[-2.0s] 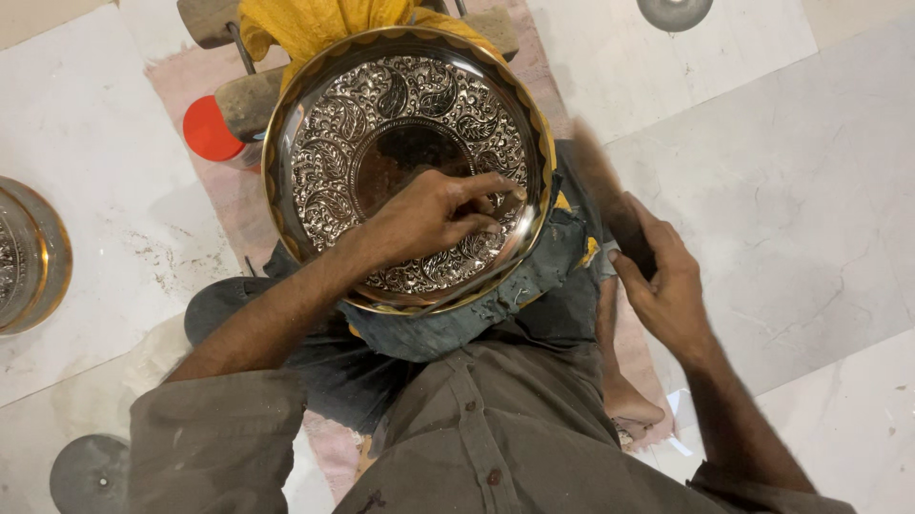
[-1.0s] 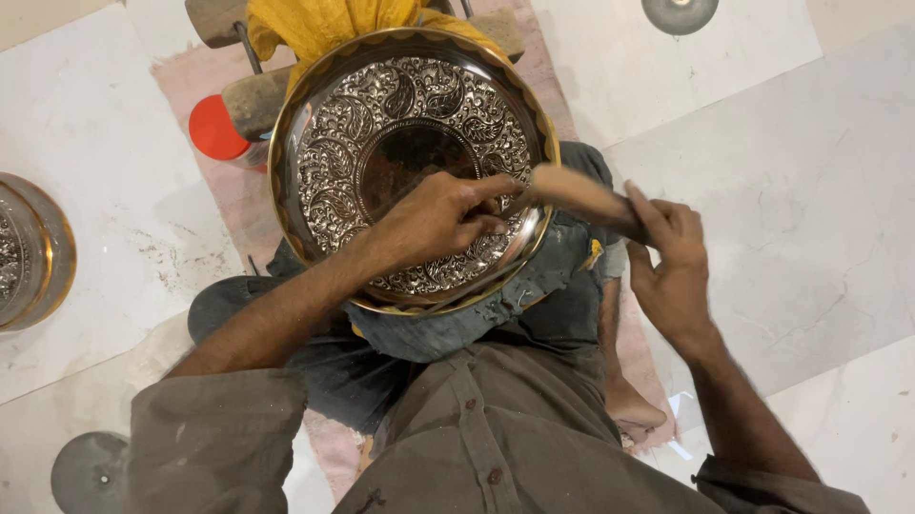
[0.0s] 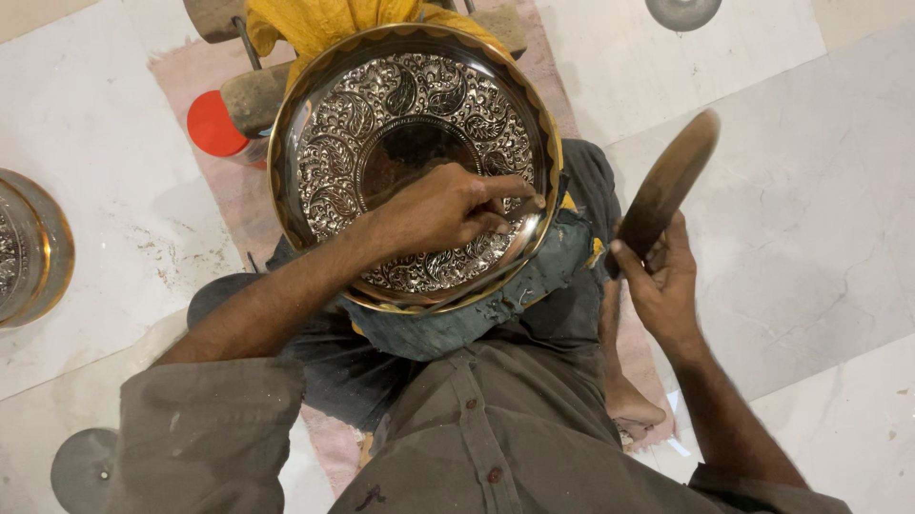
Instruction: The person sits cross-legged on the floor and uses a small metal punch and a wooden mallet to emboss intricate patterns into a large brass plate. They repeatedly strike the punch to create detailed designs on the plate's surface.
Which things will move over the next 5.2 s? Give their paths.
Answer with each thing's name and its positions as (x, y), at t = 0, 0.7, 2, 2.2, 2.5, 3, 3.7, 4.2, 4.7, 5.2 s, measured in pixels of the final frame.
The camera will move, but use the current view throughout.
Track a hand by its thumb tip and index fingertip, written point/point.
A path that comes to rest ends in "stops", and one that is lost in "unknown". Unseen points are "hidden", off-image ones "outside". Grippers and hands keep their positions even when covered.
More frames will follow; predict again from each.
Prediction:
wooden mallet: (663, 193) (655, 205) (588, 200) (621, 170) (572, 188) (561, 191) (572, 207) (565, 210) (577, 212) (605, 215)
small metal punch: (525, 208) (527, 213) (505, 208) (505, 206) (506, 206) (508, 205) (512, 212) (516, 215) (519, 218) (522, 221)
right hand: (620, 245)/(648, 197) (621, 248)/(656, 198) (597, 262)/(612, 207) (612, 241)/(635, 178) (604, 245)/(605, 183) (616, 249)/(605, 198) (604, 261)/(605, 206) (606, 268)/(603, 214) (606, 270)/(608, 216) (601, 266)/(629, 211)

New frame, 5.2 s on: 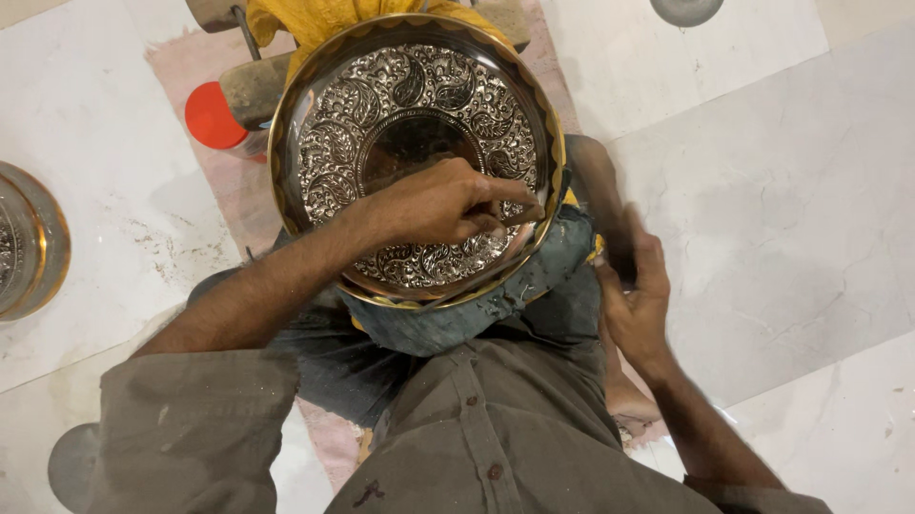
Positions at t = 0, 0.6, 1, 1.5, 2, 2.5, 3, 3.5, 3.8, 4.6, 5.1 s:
wooden mallet: (606, 211) (575, 224) (602, 220) (588, 187) (582, 154) (544, 170) (549, 183) (580, 185) (607, 191) (588, 207) (588, 189)
small metal punch: (523, 217) (519, 220) (517, 191) (491, 205) (491, 206) (490, 206) (496, 205) (500, 206) (503, 209) (496, 219) (489, 215)
left hand: (490, 222)/(538, 202) (492, 225)/(541, 200) (499, 212)/(528, 180) (488, 232)/(498, 189) (486, 234)/(496, 186) (489, 233)/(496, 186) (488, 234)/(501, 192) (492, 234)/(510, 193) (490, 235)/(510, 193) (487, 246)/(501, 200) (483, 245)/(492, 205)
right hand: (601, 263)/(631, 208) (604, 278)/(610, 232) (599, 287)/(622, 231) (601, 255)/(615, 193) (602, 229)/(606, 154) (612, 227)/(589, 167) (606, 241)/(592, 186) (607, 247)/(610, 182) (608, 244)/(619, 187) (615, 264)/(617, 205) (605, 250)/(611, 182)

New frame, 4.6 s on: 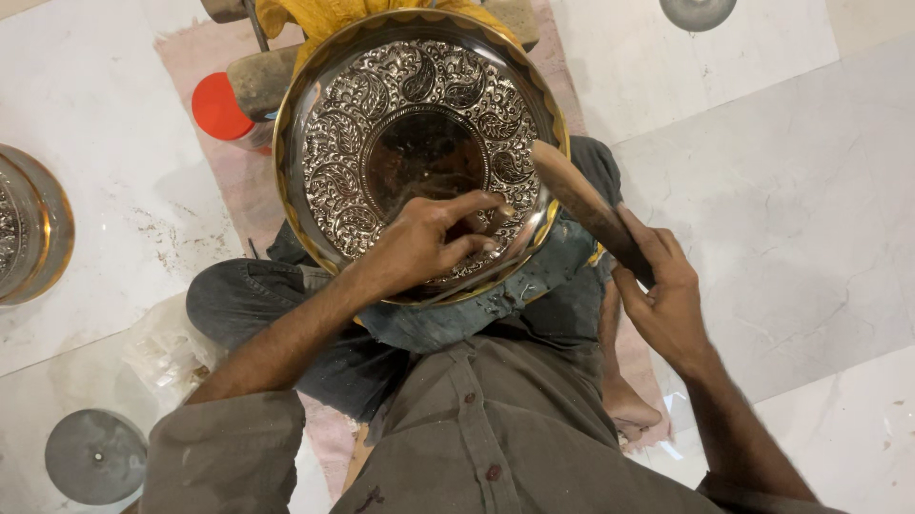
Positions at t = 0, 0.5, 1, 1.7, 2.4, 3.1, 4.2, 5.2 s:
wooden mallet: (592, 210) (592, 191) (563, 183) (572, 190) (564, 205) (570, 209) (642, 207) (579, 185)
left hand: (489, 245)/(505, 200) (486, 244)/(496, 204) (490, 241)/(494, 201) (490, 241)/(504, 201) (494, 242)/(510, 195) (495, 242)/(510, 204) (497, 245)/(528, 205) (487, 244)/(497, 204)
right hand: (618, 267)/(621, 208) (607, 253)/(615, 185) (631, 231)/(606, 172) (622, 237)/(604, 180) (628, 240)/(605, 192) (633, 246)/(613, 196) (621, 253)/(648, 198) (618, 231)/(614, 169)

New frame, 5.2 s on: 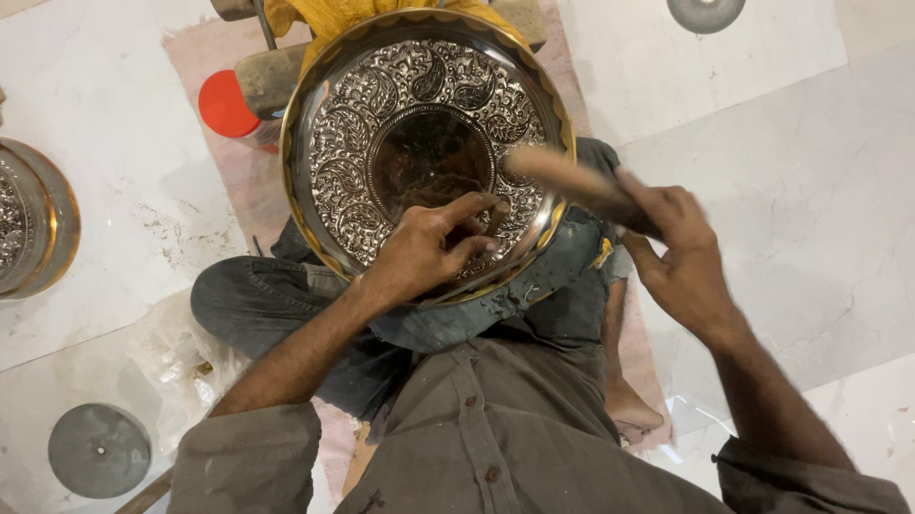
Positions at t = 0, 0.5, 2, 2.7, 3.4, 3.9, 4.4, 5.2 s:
wooden mallet: (583, 187) (567, 205) (668, 163) (589, 205) (553, 170) (545, 146) (576, 145) (552, 171)
small metal punch: (496, 218) (493, 222) (503, 226) (477, 194) (468, 213) (473, 209) (475, 208) (461, 203)
left hand: (490, 245)/(501, 204) (487, 241)/(496, 201) (496, 251)/(514, 208) (477, 225)/(480, 179) (475, 236)/(471, 197) (477, 233)/(471, 192) (474, 232)/(474, 188) (471, 228)/(466, 189)
right hand: (622, 233)/(619, 171) (643, 235)/(617, 188) (623, 226)/(644, 179) (613, 253)/(618, 197) (602, 226)/(598, 157) (593, 209)/(576, 143) (596, 206)/(585, 152) (606, 224)/(594, 155)

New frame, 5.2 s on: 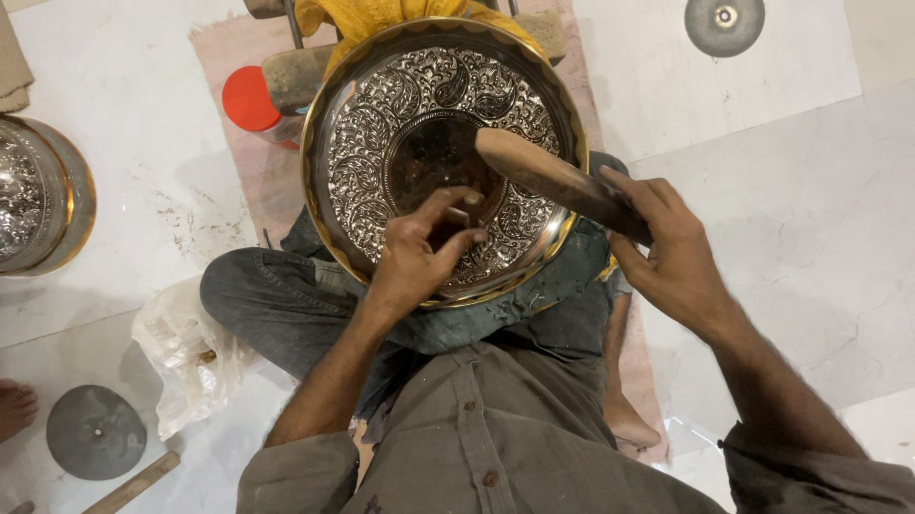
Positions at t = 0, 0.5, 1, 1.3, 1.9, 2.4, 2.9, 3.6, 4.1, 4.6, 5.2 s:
wooden mallet: (563, 183) (568, 152) (535, 139) (527, 129) (544, 119) (541, 119) (511, 161) (513, 166) (517, 168) (519, 172) (568, 139)
small metal punch: (472, 208) (451, 198) (476, 197) (478, 195) (481, 191) (484, 190) (488, 195) stops
left hand: (479, 234)/(477, 195) (466, 217)/(451, 180) (489, 216)/(476, 181) (488, 214)/(479, 177) (486, 217)/(478, 174) (488, 216)/(482, 170) (486, 216)/(489, 166) (489, 217)/(496, 171) stops
right hand: (614, 238)/(606, 170) (611, 221)/(607, 149) (608, 195)/(594, 129) (612, 185)/(582, 114) (602, 188)/(584, 107) (592, 191)/(578, 125) (601, 198)/(559, 143) (600, 201)/(563, 151) (603, 206)/(564, 151) (597, 212)/(566, 155) (602, 205)/(608, 136)

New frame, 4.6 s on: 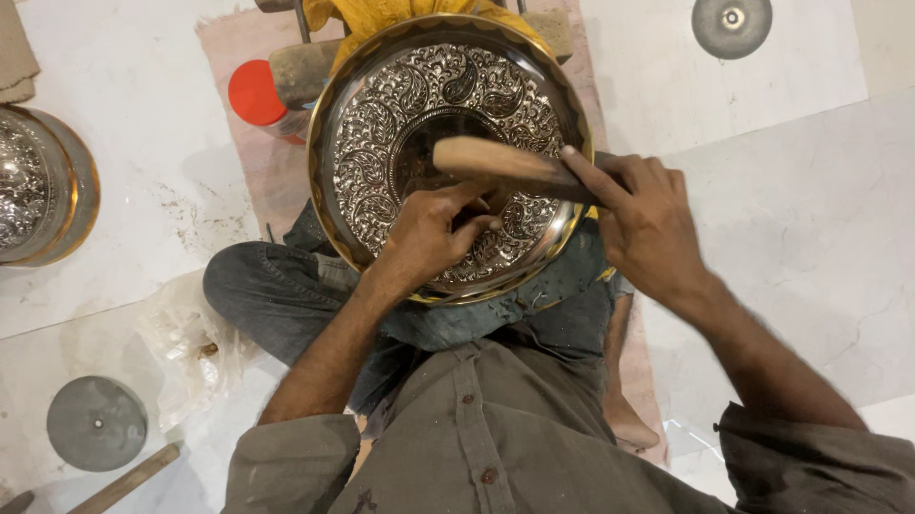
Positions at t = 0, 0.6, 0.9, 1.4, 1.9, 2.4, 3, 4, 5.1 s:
wooden mallet: (523, 170) (573, 138) (523, 158) (559, 141) (603, 114) (587, 178) (602, 199) (673, 193) (602, 197)
small metal punch: (499, 201) (497, 198) (498, 197) (496, 195) (491, 196) (513, 206) (522, 208) (525, 212) (463, 193)
left hand: (494, 220)/(499, 173) (491, 222)/(500, 175) (491, 221)/(497, 175) (493, 222)/(495, 175) (492, 221)/(489, 174) (503, 232)/(526, 194) (507, 232)/(531, 195) (507, 234)/(537, 203) (474, 228)/(467, 181)
right hand: (600, 212)/(571, 154) (606, 205)/(613, 135) (615, 208)/(575, 157) (604, 204)/(600, 133) (615, 193)/(626, 119) (600, 240)/(616, 176) (620, 248)/(631, 186) (625, 251)/(656, 205) (609, 253)/(624, 197)

